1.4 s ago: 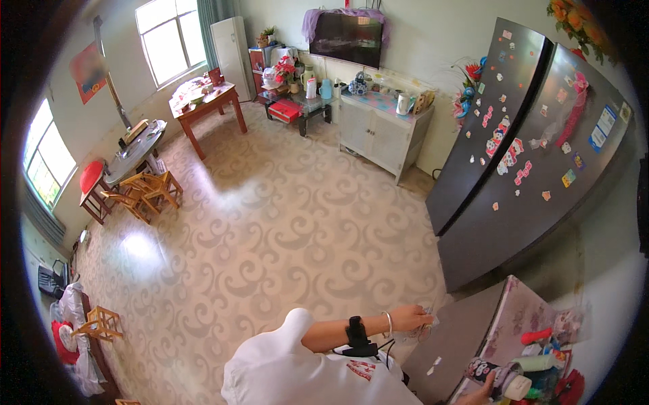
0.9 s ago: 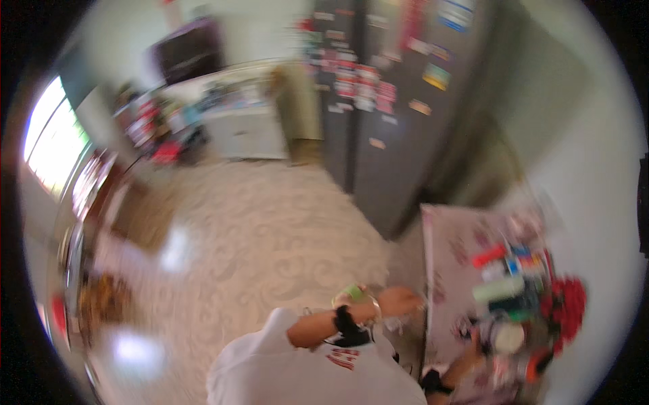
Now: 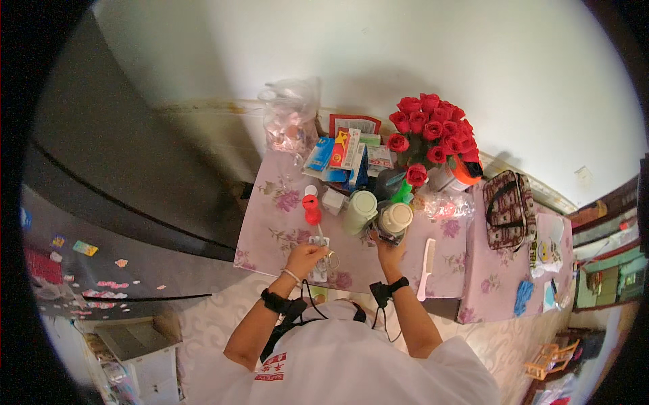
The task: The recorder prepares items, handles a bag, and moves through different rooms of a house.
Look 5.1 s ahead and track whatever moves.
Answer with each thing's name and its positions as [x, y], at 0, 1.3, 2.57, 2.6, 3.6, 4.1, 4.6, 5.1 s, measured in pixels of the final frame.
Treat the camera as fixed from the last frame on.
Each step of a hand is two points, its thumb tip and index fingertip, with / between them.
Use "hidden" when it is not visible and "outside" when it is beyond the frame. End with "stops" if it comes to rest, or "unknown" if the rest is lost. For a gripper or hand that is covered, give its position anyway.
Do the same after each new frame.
small silver blister pack: [319, 259] [330, 239] [356, 250] stops
pink comb: [426, 268] [426, 268] [414, 243] [419, 245] [412, 248] stops
left hand: [326, 249]/[323, 255] [326, 241]/[320, 227] [413, 249]/[417, 233] [421, 251]/[426, 236] [507, 302]/[509, 293] [531, 305]/[533, 296] [535, 295]/[533, 290] [527, 291]/[525, 288]
right hand: [374, 233]/[396, 219] [410, 322]/[417, 318] [492, 331]/[495, 327] [493, 329]/[496, 324] [531, 300]/[532, 296] [541, 316]/[545, 312] [544, 306]/[546, 302] [543, 306]/[545, 301]

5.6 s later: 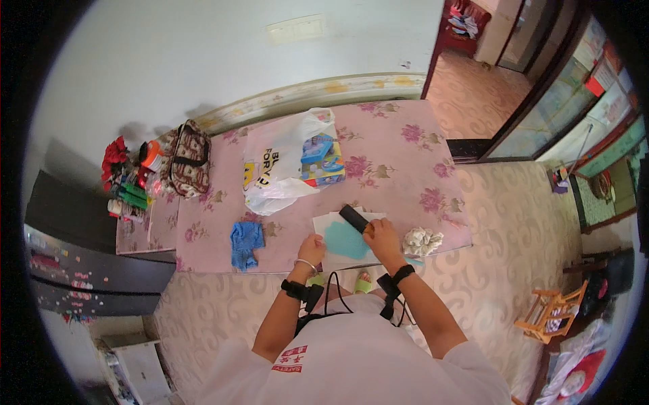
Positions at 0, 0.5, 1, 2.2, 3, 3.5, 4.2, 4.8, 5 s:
black remote control: [358, 221] [346, 229] [338, 237] [195, 252] [169, 210] [154, 211] stops
teal fly swatter: [347, 241] [347, 241] [347, 241] [383, 201] [374, 233] [359, 228] [388, 216] [369, 216] [364, 202]
white paper tissues: [345, 244] [345, 244] [345, 244] [345, 244] [345, 244] [345, 244] [345, 244] [335, 231] [310, 227]
left hand: [322, 244]/[320, 240] [338, 240]/[334, 233] [340, 238]/[338, 231] [199, 248]/[199, 245] [175, 215]/[174, 213] [166, 214]/[162, 213] [275, 253]/[281, 244] [324, 234]/[321, 222] [306, 238]/[313, 226]
right hand: [367, 235]/[373, 224] [357, 243]/[357, 232] [344, 255]/[353, 238] [384, 240]/[397, 231] [375, 267]/[385, 268] [359, 268]/[364, 270] [373, 246]/[380, 247] [365, 247]/[366, 244] [354, 242]/[357, 232]

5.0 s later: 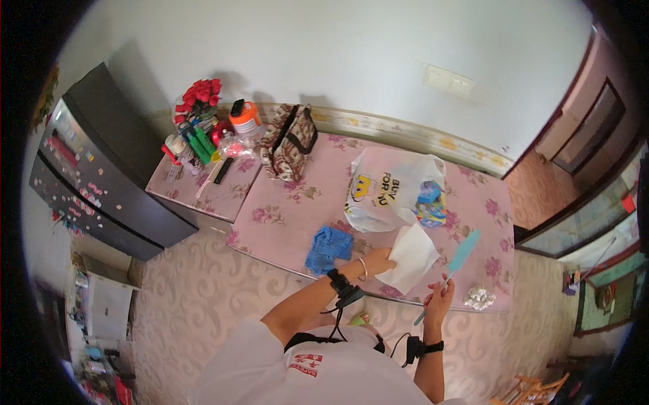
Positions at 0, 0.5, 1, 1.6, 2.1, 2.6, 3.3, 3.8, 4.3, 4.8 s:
teal fly swatter: [462, 253] [371, 192] [294, 117] [216, 194] [248, 188] [240, 181] stops
white paper tissues: [409, 258] [296, 231] [216, 231] [220, 238] [219, 224] [220, 215] [362, 281] [372, 298] [394, 299] [395, 299]
left hand: [392, 266]/[398, 258] [289, 221]/[293, 216] [214, 220]/[213, 214] [225, 211]/[229, 215] [231, 207]/[231, 205] [236, 197]/[233, 192] [363, 267]/[364, 250] [379, 274]/[381, 267] [406, 264]/[400, 275] [410, 263]/[414, 262]
right hand: [437, 283]/[440, 275] [361, 244]/[369, 225] [285, 152]/[292, 137] [229, 222]/[228, 209] [281, 233]/[287, 225] [343, 267]/[359, 258] [481, 301]/[493, 300] [498, 292]/[502, 285] [496, 293]/[497, 292] [462, 299]/[476, 294]

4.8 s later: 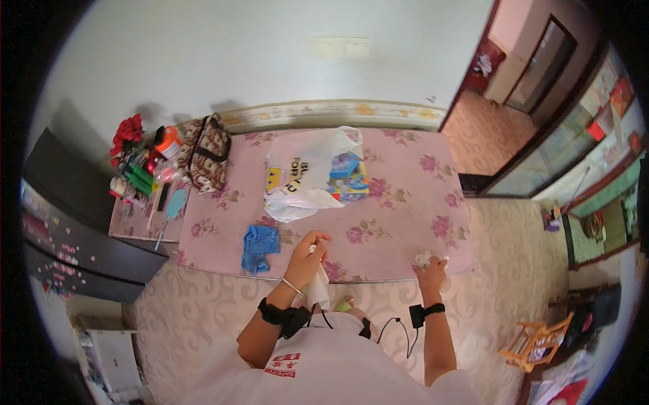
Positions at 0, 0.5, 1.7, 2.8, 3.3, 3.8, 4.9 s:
white paper tissues: [318, 285] hidden [214, 211] hidden [269, 262] [195, 249] [259, 251]
crumpled cream cloth: [427, 261] [394, 243] [363, 186] [366, 193] [363, 209] [361, 212] [325, 253]
white plastic bag with toy box: [315, 174] [315, 174] [307, 199] [338, 208] [342, 214] [320, 217] [338, 230]
left hand: [325, 245]/[331, 243] [343, 210]/[346, 202] [222, 184]/[211, 187] [254, 211]/[247, 209] [280, 233]/[274, 224] [205, 199]/[225, 192] [277, 199]/[273, 190]
right hand: [416, 266]/[431, 257] [392, 240]/[395, 234] [359, 190]/[364, 184] [409, 156]/[390, 157] [402, 177]/[383, 176] [404, 180]/[382, 175] [360, 219]/[349, 218]

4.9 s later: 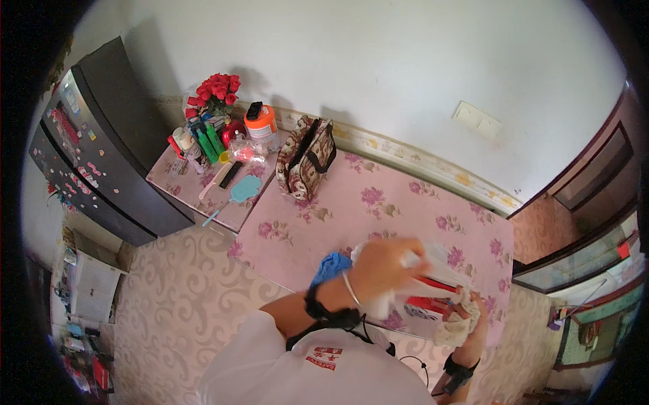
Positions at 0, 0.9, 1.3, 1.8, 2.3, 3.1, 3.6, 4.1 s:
white paper tissues: [380, 301] [303, 195] [392, 275] [460, 302] hidden hidden hidden hidden
crumpled cream cloth: [457, 324] [485, 376] [487, 383] [468, 402] outside [560, 292] [556, 243] [547, 205]
white plastic bag with toy box: [423, 289] [468, 339] [485, 359] [474, 387] [495, 396] [554, 288] [541, 242] [540, 207]
brown patterned handbag: [305, 158] [339, 150] [454, 272] [497, 316] [536, 318] [543, 242] [530, 202] [528, 177]
left hand: [419, 261]/[414, 249] [324, 161]/[314, 155] [424, 258]/[418, 247] [486, 303]/[481, 295] [532, 314]/[529, 308] [540, 249]/[533, 249] [529, 209]/[525, 210] [526, 182]/[522, 182]
right hand: [472, 297]/[463, 293] [510, 374]/[511, 361] [509, 387]/[510, 379] outside/[483, 401] outside [567, 287]/[564, 283] [559, 239]/[558, 237] [549, 201]/[548, 198]

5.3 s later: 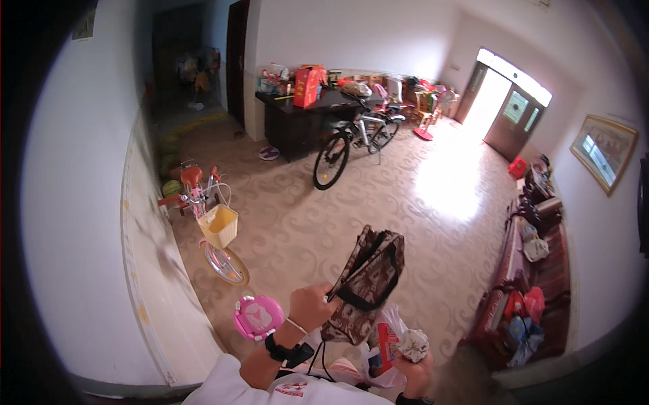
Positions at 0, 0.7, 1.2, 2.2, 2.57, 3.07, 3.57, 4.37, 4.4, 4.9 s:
white paper tissues: hidden hidden [278, 156] [257, 108] [270, 102] [274, 111] [274, 108] [296, 80] [297, 80] [298, 87]
crumpled cream cloth: [412, 344] [366, 205] [349, 158] [322, 109] [324, 103] [329, 100] [330, 98] [332, 96] [332, 96] [338, 99]
white plastic bag with toy box: [386, 347] [350, 215] [329, 167] [306, 114] [311, 107] [316, 103] [323, 98] [325, 98] [324, 98] [324, 107]
brown patterned handbag: [365, 283] [296, 210] [288, 144] [264, 106] [284, 101] [285, 111] stops
left hand: [340, 298]/[329, 294] [288, 212]/[279, 220] [280, 138]/[273, 143] [259, 100]/[254, 102] [277, 95]/[274, 95] [281, 105]/[277, 105] [280, 108]/[273, 104] [302, 77]/[299, 79] [303, 77]/[299, 79] [308, 78]/[302, 82]
right hand: [422, 335]/[420, 332] [369, 195]/[363, 193] [351, 153]/[349, 151] [325, 106]/[323, 105] [327, 102]/[325, 100] [333, 98]/[332, 96] [334, 98]/[331, 96] [336, 96]/[333, 94] stops

